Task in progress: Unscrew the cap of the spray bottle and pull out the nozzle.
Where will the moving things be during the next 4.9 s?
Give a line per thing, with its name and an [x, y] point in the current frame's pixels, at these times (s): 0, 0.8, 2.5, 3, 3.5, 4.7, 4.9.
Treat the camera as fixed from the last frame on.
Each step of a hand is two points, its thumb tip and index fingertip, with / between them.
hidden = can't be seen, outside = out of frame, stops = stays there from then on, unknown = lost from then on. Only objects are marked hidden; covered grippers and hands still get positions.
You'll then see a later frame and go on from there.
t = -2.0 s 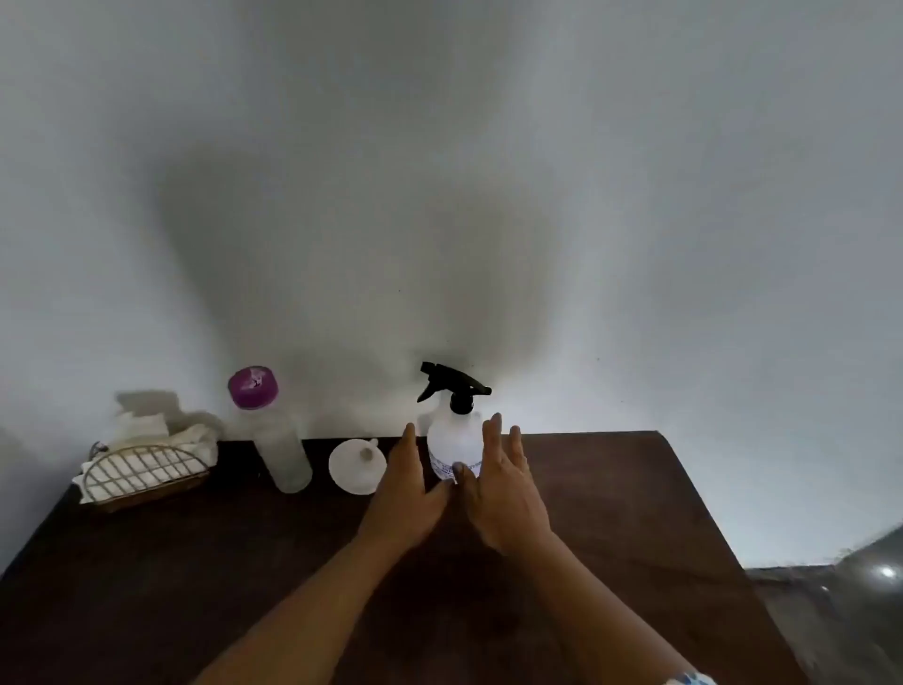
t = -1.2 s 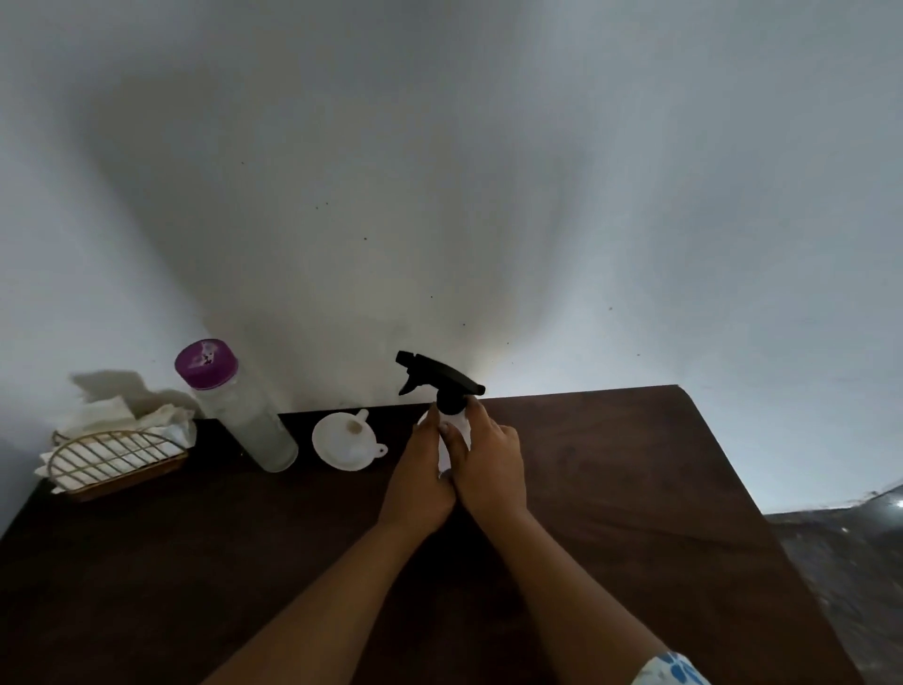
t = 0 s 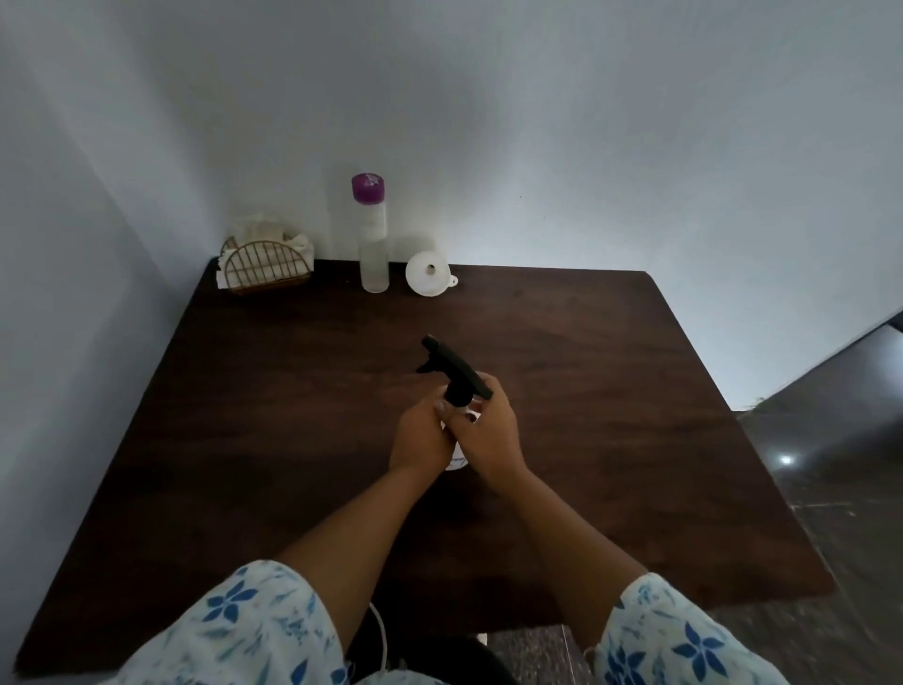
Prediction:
black spray nozzle with tube: [456, 371] [455, 369] [456, 383] [464, 391] [465, 390] [454, 381] [487, 370]
right hand: [437, 402]/[455, 380] [452, 399]/[454, 377] [441, 402]/[469, 384] [452, 402]/[460, 378] [455, 403]/[471, 367] [445, 395]/[449, 359] [465, 384]/[468, 347]

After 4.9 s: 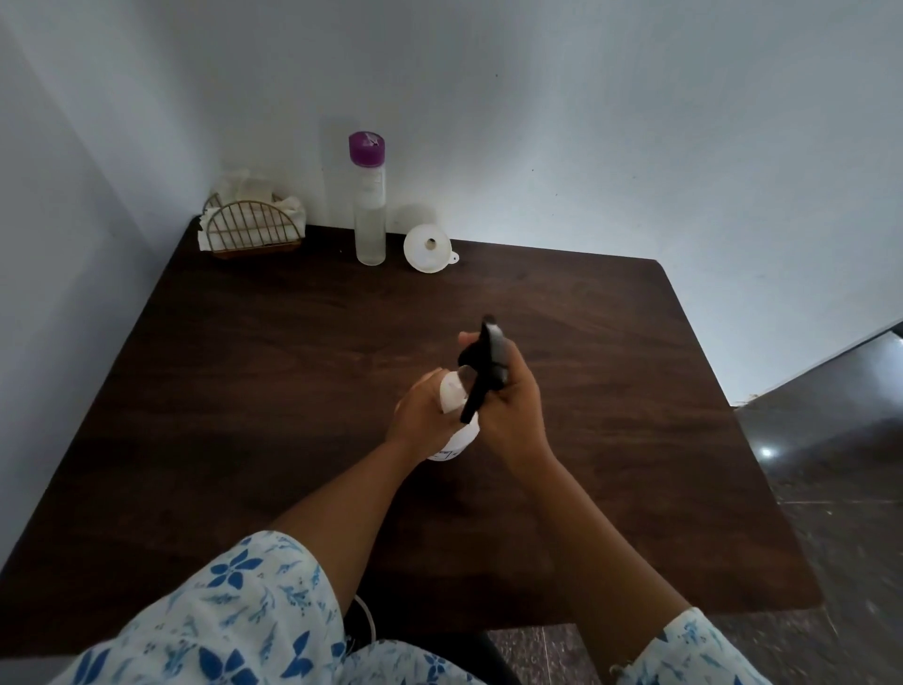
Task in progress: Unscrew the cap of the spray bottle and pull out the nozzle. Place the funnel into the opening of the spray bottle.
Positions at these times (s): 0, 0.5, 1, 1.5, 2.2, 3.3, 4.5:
black spray nozzle with tube: [485, 362] [628, 316] [693, 315] [589, 295] [505, 379] stops
white funnel: [427, 249] [427, 249] [427, 249] [427, 249] [427, 249] [427, 249] [499, 282]
left hand: [468, 411]/[466, 395] [472, 411]/[469, 394] [472, 411]/[470, 391] [474, 410]/[468, 392] [468, 410]/[459, 384] [426, 315]/[403, 278] [425, 364]/[414, 320]
right hand: [460, 374]/[466, 335] [583, 323]/[584, 304] [637, 312]/[641, 303] [569, 320]/[585, 329] [508, 390]/[522, 386] [436, 285]/[449, 265] [527, 308]/[510, 282]

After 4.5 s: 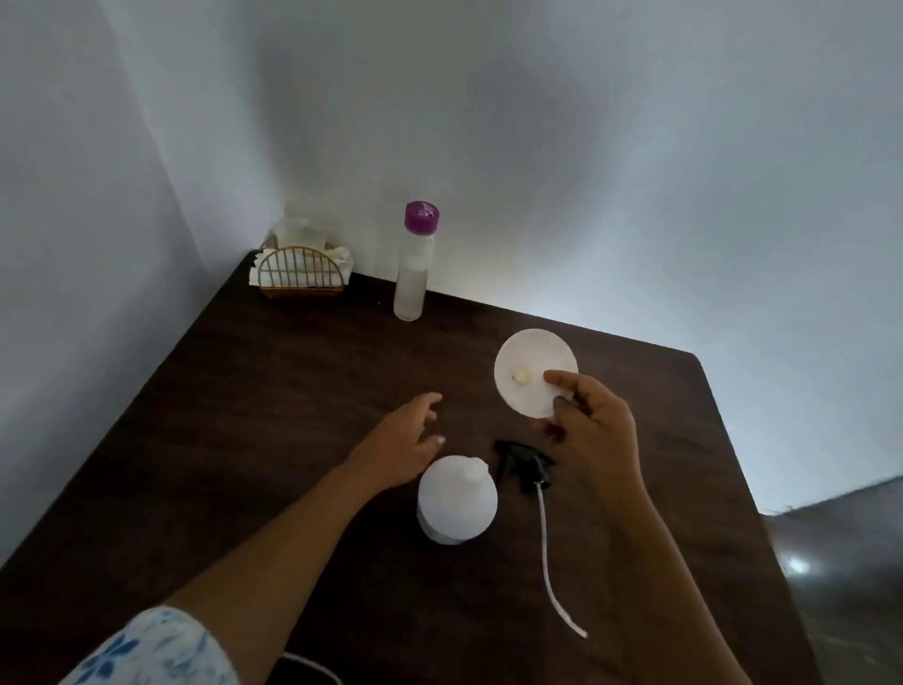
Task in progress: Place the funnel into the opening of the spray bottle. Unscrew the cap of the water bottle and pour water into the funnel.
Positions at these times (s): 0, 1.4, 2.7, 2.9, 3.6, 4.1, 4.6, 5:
white spray bottle body: [457, 500] [445, 518] hidden hidden hidden [463, 492] stops
white funnel: [535, 373] [480, 449] hidden hidden [487, 452] stops
clear water bottle: [412, 277] [412, 277] [412, 277] [413, 285] [368, 314] [324, 410] [339, 484] [353, 503]
purple bottle cap: [422, 217] [422, 217] [422, 217] [417, 216] [369, 229] [270, 310] [273, 387] [279, 546]
left hand: [445, 438]/[440, 389] [464, 479]/[480, 463] [435, 289]/[414, 244] [435, 295]/[403, 250] [420, 291]/[382, 270] [361, 424]/[339, 365] [393, 518]/[375, 424] [427, 517]/[400, 435]
right hand: [560, 404]/[546, 375] [463, 474]/[459, 476] [410, 262]/[436, 194] [400, 239]/[412, 191] [337, 245]/[353, 204] [222, 308]/[299, 303] [181, 400]/[268, 360] [228, 423]/[342, 313]

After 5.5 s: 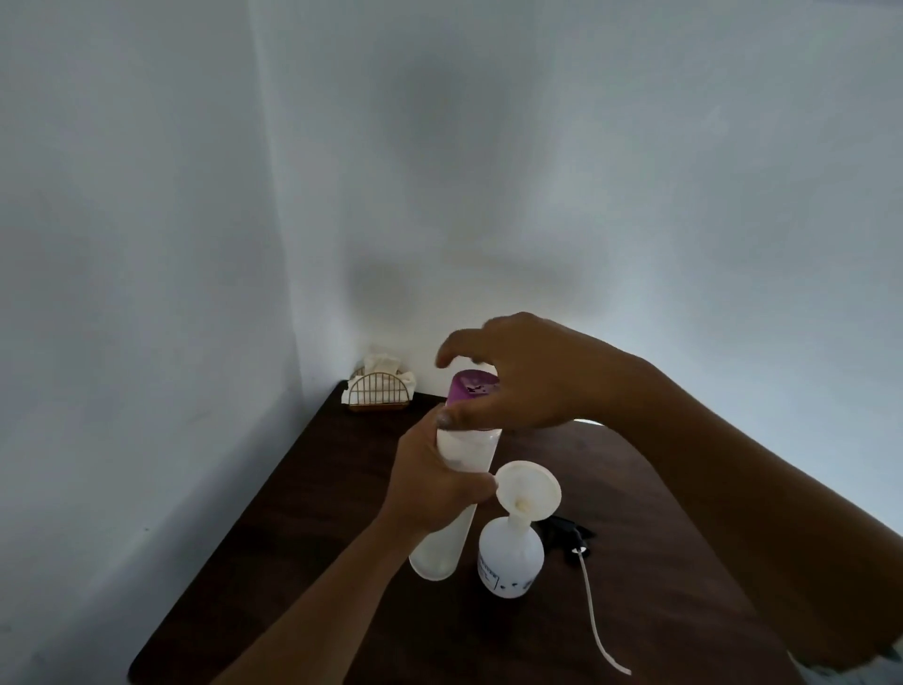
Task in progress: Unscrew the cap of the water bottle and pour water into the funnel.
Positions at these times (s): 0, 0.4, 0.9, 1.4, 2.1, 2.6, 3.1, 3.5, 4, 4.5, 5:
clear water bottle: [454, 494] [462, 500] [483, 502] [497, 500] [533, 534] [546, 529] [580, 526] [602, 509] [597, 501] [623, 501] [631, 492]
purple bottle cap: [473, 388] [484, 402] [512, 404] [550, 406] [579, 616] [581, 628] stops
left hand: [500, 478]/[485, 424] [508, 486]/[494, 431] [525, 494]/[515, 439] [543, 497]/[529, 439] [575, 556]/[553, 492] [590, 550]/[566, 481] [631, 543]/[589, 479] [554, 505]/[510, 435] [548, 525]/[515, 455] stops
right hand: [434, 409]/[433, 368] [464, 428]/[444, 397] [475, 436]/[480, 385] [530, 432]/[517, 419] [555, 630]/[581, 629] [567, 583]/[582, 534] [550, 545]/[588, 471] [576, 541]/[608, 476] [590, 536]/[598, 468] [607, 523]/[592, 461] [615, 522]/[587, 452]

